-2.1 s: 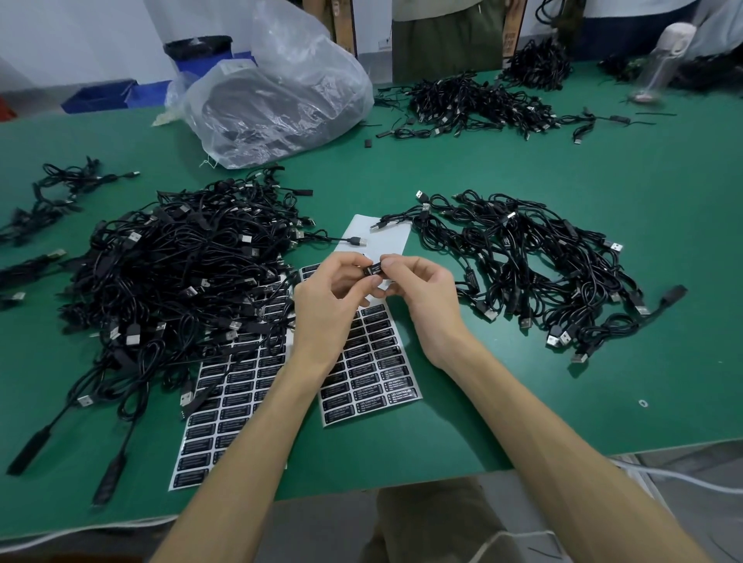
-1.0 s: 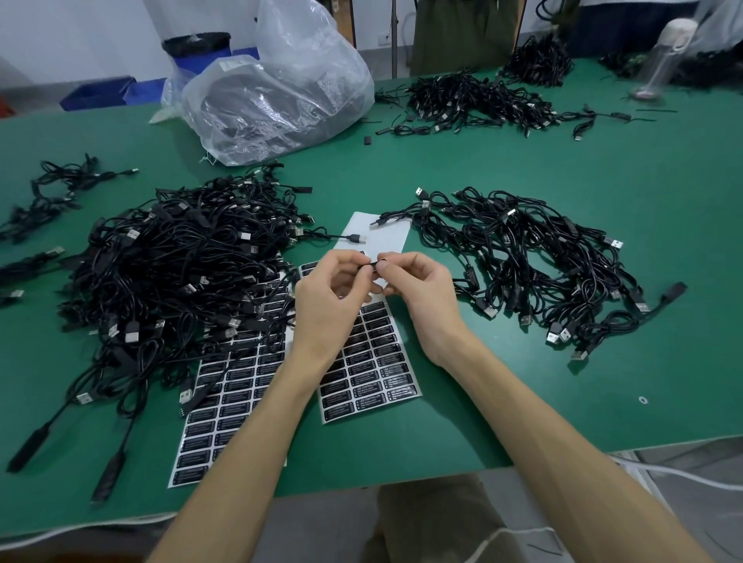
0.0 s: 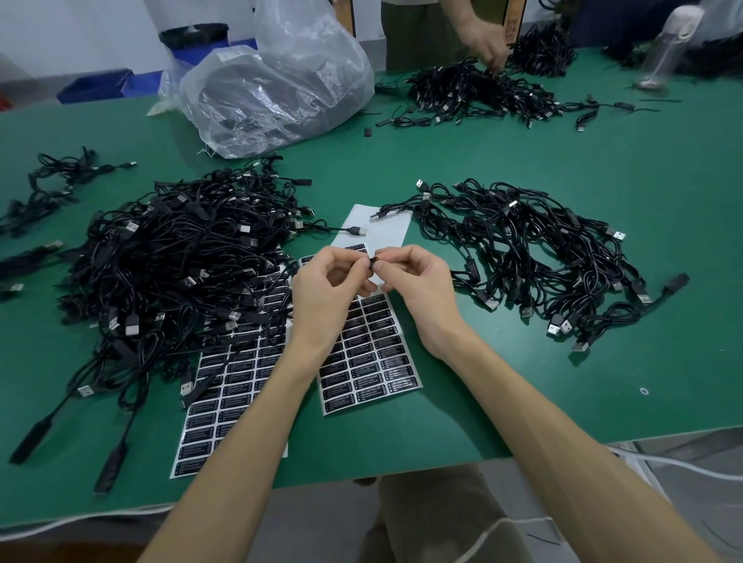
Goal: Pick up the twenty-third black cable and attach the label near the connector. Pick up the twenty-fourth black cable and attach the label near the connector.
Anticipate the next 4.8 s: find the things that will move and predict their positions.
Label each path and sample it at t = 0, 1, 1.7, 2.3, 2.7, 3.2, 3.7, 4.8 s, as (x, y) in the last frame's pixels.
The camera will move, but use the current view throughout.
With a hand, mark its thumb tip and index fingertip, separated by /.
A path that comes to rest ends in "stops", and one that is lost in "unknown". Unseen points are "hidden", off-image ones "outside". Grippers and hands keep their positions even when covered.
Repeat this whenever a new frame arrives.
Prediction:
black USB cable: (401, 273) (400, 273) (398, 272) (399, 272) (399, 270) (407, 269) (425, 249) hidden
small black label: (371, 262) (370, 264) (361, 264) (364, 263) (371, 264) (380, 267) (389, 245) hidden
left hand: (363, 263)/(363, 260) (365, 265)/(363, 266) (373, 269)/(372, 258) (369, 266)/(370, 258) (374, 265)/(374, 263) (366, 267)/(371, 258) (364, 268)/(380, 257) (397, 248)/(400, 245)
right hand: (377, 269)/(378, 264) (378, 268)/(381, 255) (380, 263)/(387, 256) (384, 258)/(392, 258) (384, 258)/(390, 258) (397, 262)/(398, 256) (433, 242)/(428, 227) (394, 242)/(375, 266)

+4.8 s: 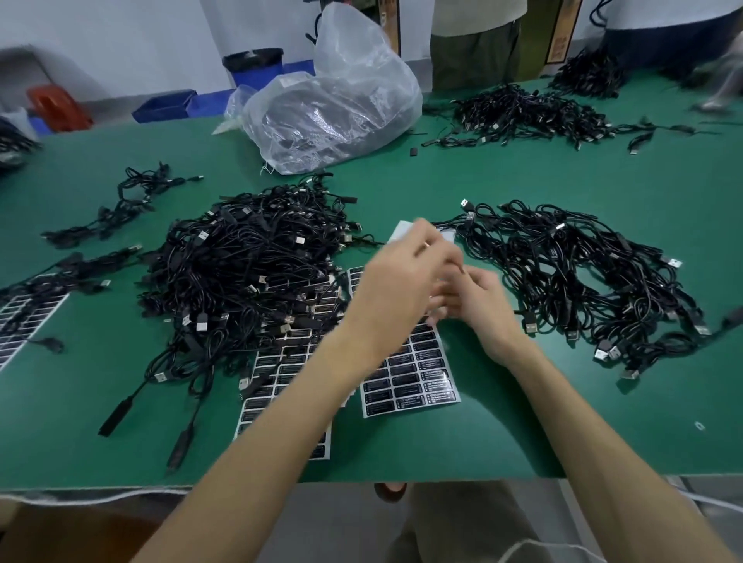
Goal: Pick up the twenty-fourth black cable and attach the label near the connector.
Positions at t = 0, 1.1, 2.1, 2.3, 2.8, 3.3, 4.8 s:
left hand: (448, 266)/(450, 263) (370, 261)/(387, 253) (395, 273)/(406, 266) (401, 279)/(394, 257) (414, 286)/(410, 271) (419, 281)/(419, 276) (432, 277)/(434, 275)
right hand: (442, 259)/(423, 281) (445, 278)/(427, 270) (426, 274)/(420, 276) (428, 269)/(424, 280) (437, 263)/(432, 276) (445, 259)/(433, 272) (441, 257)/(428, 274)

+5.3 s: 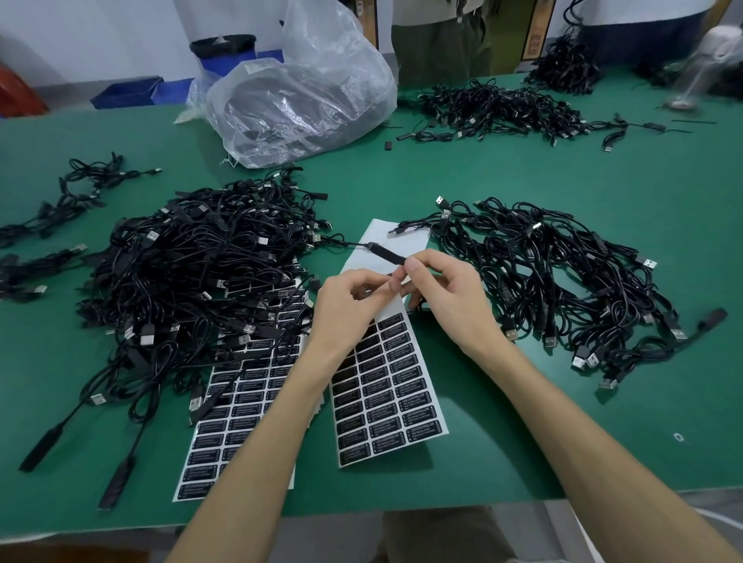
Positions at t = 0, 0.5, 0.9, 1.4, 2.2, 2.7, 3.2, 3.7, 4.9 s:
black USB cable: (412, 268) (405, 277) (411, 272) (412, 271) (413, 270) (407, 287) stops
left hand: (399, 276)/(400, 283) (401, 283)/(399, 279) (399, 286)/(396, 283) (397, 286)/(397, 293) (396, 283)/(398, 288) (389, 285)/(389, 279) (386, 290)/(391, 283) (393, 289)/(396, 282) (392, 285)/(385, 281)
right hand: (411, 263)/(400, 281) (407, 265)/(398, 282) (414, 261)/(406, 280) (416, 260)/(407, 281) (406, 260)/(407, 279) (392, 289)/(410, 285) (396, 293)/(398, 285) (395, 290)/(392, 277) (397, 286)/(387, 274)

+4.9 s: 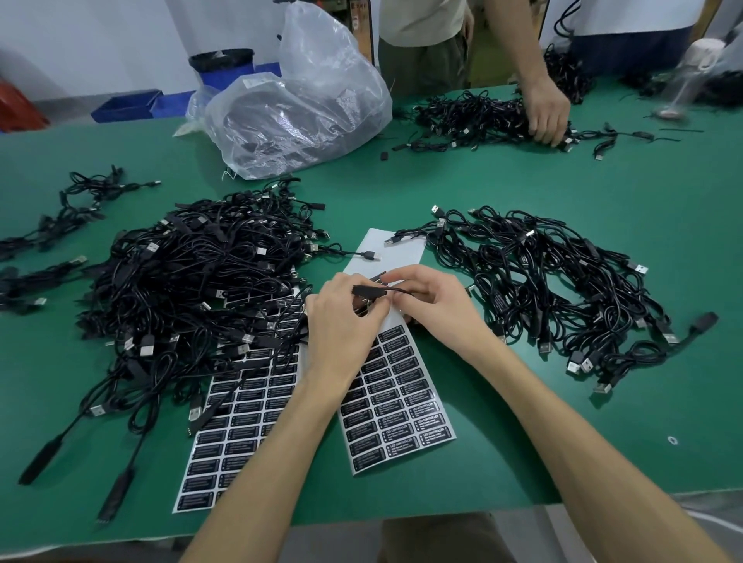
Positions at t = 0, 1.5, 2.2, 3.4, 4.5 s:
small black label: (378, 276) (383, 263) (397, 257) (383, 269) (390, 270)
left hand: (388, 293)/(382, 289) (367, 276)/(380, 282) (362, 270)/(382, 275) (380, 278)/(380, 280) (382, 285)/(380, 288)
right hand: (394, 295)/(384, 282) (388, 292)/(384, 265) (405, 269)/(404, 272) (392, 281)/(387, 266) (394, 272)/(395, 270)

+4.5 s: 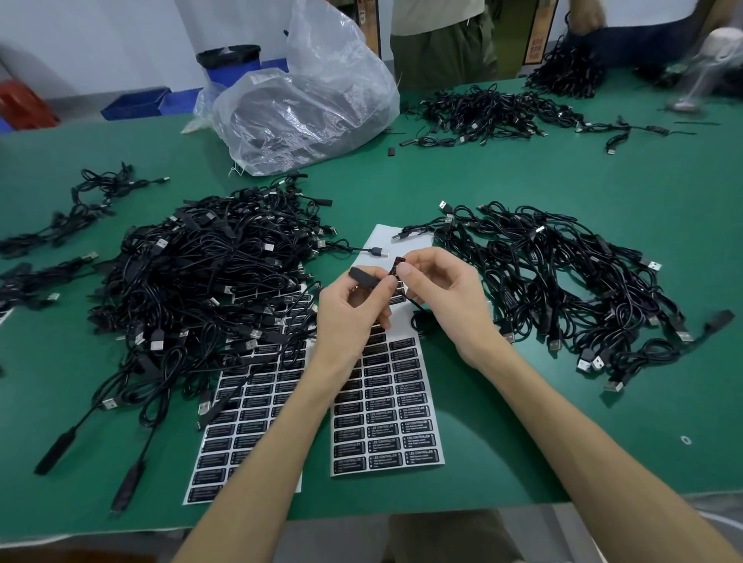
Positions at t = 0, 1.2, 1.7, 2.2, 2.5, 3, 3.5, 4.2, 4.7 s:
small black label: (397, 266) (400, 261) (394, 269) (391, 270) (389, 274) stops
left hand: (389, 281)/(388, 284) (370, 271)/(371, 268) (380, 276)/(383, 266) (378, 278)/(378, 263) (380, 283)/(378, 263) (381, 282)/(377, 270) stops
right hand: (401, 268)/(403, 266) (410, 265)/(413, 262) (402, 272)/(406, 269) (401, 274)/(407, 272) (396, 277)/(402, 277) stops

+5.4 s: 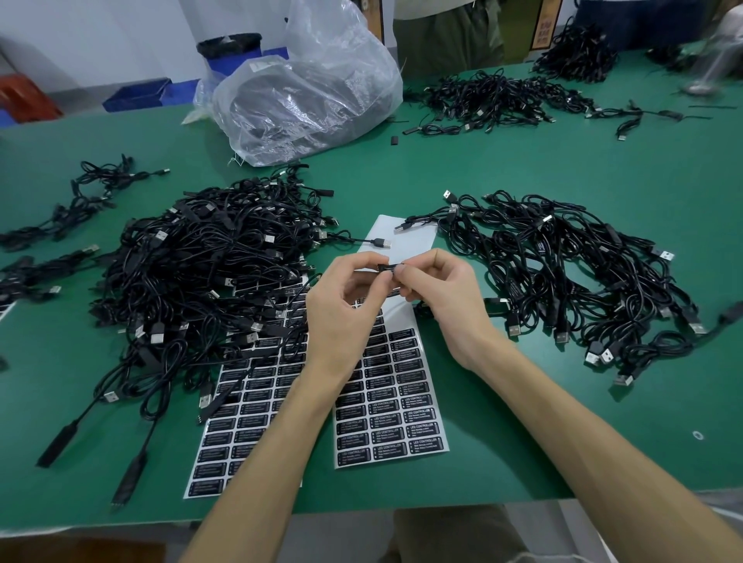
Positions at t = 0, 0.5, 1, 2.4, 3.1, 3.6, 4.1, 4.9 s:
left hand: (385, 276)/(381, 263) (376, 278)/(380, 263) (365, 275)/(372, 264) (376, 285)/(382, 268) (368, 286)/(382, 265) (378, 284)/(383, 265) (385, 282)/(386, 265) (376, 278)/(380, 271)
right hand: (397, 272)/(403, 274) (386, 278)/(396, 278) (384, 282)/(391, 281) (392, 284)/(396, 280) stops

